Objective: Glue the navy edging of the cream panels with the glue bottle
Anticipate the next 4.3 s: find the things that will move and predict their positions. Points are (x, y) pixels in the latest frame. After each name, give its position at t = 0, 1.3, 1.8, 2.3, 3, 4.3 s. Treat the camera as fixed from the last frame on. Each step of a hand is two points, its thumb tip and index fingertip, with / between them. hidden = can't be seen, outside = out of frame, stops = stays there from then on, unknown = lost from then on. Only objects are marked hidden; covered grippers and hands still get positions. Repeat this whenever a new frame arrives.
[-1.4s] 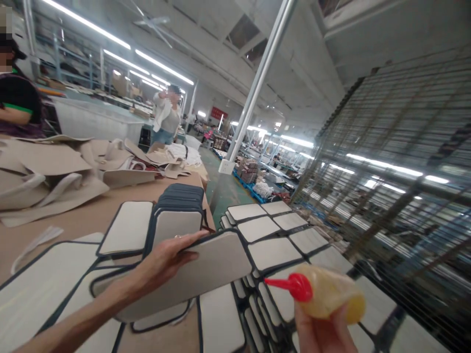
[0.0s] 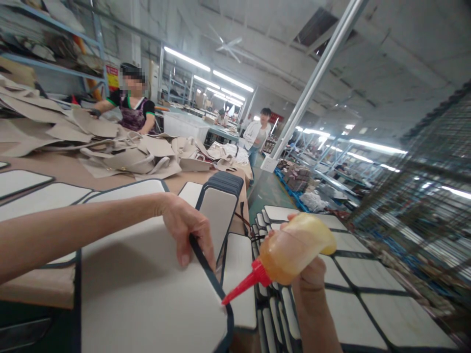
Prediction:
yellow glue bottle with red nozzle: (293, 250) (309, 264) (306, 269) (311, 276) (327, 296) outside
cream panel with navy edging: (147, 289) (125, 284) (123, 283) (139, 276) (159, 258) (182, 268)
left hand: (190, 275)/(222, 275) (181, 246)/(201, 250) (187, 244)/(209, 247) (194, 235)/(217, 236) (206, 227)/(225, 229) (222, 233)/(244, 221)
right hand: (304, 241)/(294, 217) (324, 269)/(321, 243) (319, 274)/(317, 249) (327, 283)/(322, 251) (340, 301)/(338, 271) outside

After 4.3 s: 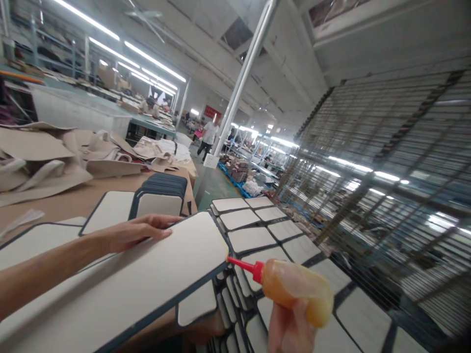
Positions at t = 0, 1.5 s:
yellow glue bottle with red nozzle: (293, 288) (282, 279)
cream panel with navy edging: (121, 292) (142, 289)
left hand: (169, 238)/(191, 220) (184, 232)/(195, 218)
right hand: (304, 294)/(311, 282) (290, 281)/(300, 273)

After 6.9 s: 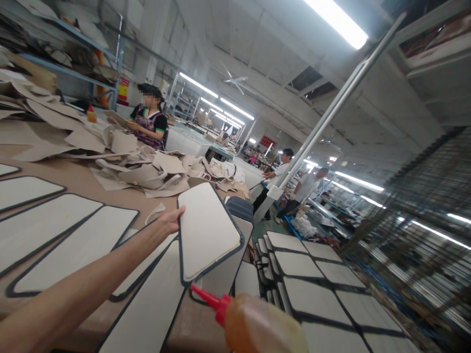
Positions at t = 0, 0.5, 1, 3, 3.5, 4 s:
yellow glue bottle with red nozzle: hidden hidden (265, 283) (340, 317) (345, 327) (342, 330)
cream panel with navy edging: hidden hidden (244, 240) (177, 280) (172, 277) (167, 274)

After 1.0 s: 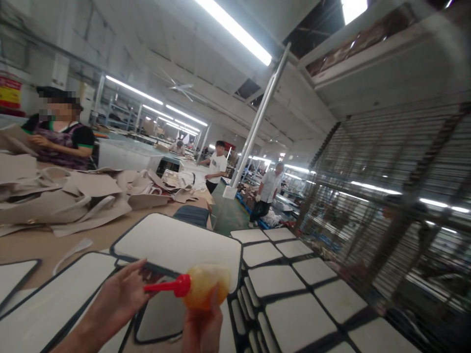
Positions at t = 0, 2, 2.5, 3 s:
yellow glue bottle with red nozzle: (204, 287) (267, 289) (270, 296) (268, 300)
cream panel with navy edging: (179, 250) (66, 337) (59, 336) (52, 335)
left hand: (148, 271)/(154, 256) (102, 280)/(132, 261) unknown
right hand: (218, 287)/(214, 275) (274, 290)/(272, 264) (277, 298)/(277, 273) (275, 301)/(277, 275)

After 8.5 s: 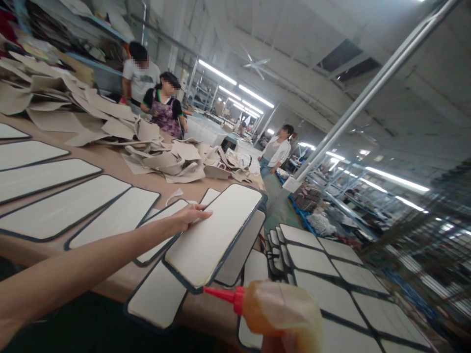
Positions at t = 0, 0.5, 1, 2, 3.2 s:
yellow glue bottle with red nozzle: hidden (262, 299) (394, 328) (357, 325) (278, 282)
cream panel with navy edging: (215, 233) (215, 236) (186, 262) (188, 268) (216, 266)
left hand: (218, 215)/(215, 213) (218, 217)/(216, 213) (195, 236)/(203, 227) (193, 241)/(197, 232) (214, 245)/(225, 230)

